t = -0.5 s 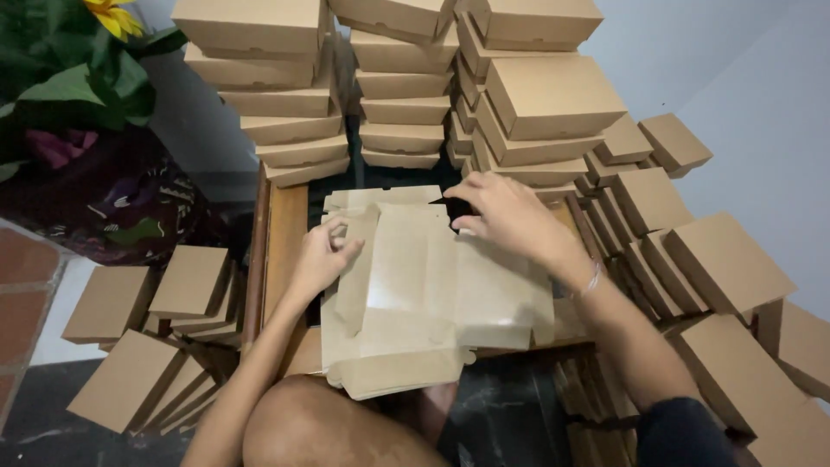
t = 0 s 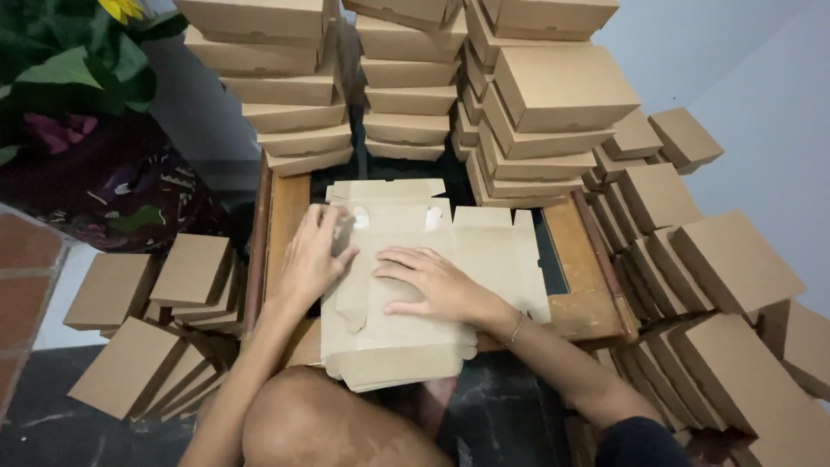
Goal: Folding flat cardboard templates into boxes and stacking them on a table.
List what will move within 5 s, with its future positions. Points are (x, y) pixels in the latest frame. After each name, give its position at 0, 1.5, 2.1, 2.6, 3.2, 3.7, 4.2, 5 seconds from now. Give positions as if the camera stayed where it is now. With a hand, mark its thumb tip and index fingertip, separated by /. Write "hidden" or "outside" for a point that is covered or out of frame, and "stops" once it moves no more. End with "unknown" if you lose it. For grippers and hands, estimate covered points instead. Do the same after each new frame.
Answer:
flat cardboard box template: (432, 274) (434, 275) (433, 273) (434, 273) (436, 277) (436, 275) (435, 274) (417, 282)
left hand: (354, 252)/(347, 222) (362, 313)/(357, 313) (357, 298)/(360, 289) (355, 297)/(360, 277) (355, 293)/(356, 274) (352, 298)/(353, 272) (353, 299)/(354, 275) (336, 304)/(328, 318)
right hand: (386, 315)/(375, 277) (385, 312)/(377, 279) (385, 315)/(371, 312) (384, 322)/(368, 315) (359, 336)/(343, 324) (361, 332)/(340, 320) (391, 332)/(373, 310) (394, 358)/(379, 314)

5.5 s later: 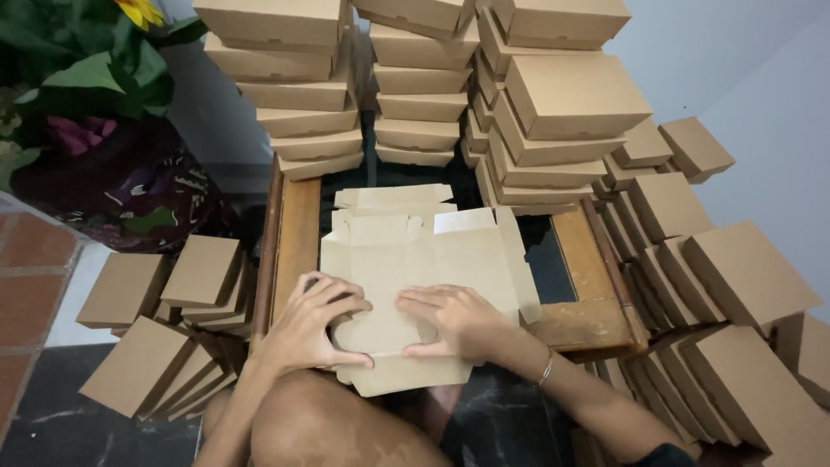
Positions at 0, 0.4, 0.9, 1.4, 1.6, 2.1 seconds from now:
left hand: (374, 362)/(365, 313) (369, 337)/(361, 320) (362, 311)/(363, 308) (359, 302)/(365, 295) (359, 303)/(364, 306) (368, 317)/(368, 306)
right hand: (403, 357)/(398, 303) (400, 350)/(391, 313) (402, 310)/(408, 315) (413, 309)/(407, 293) (421, 311)/(411, 309) (413, 345)/(390, 316)

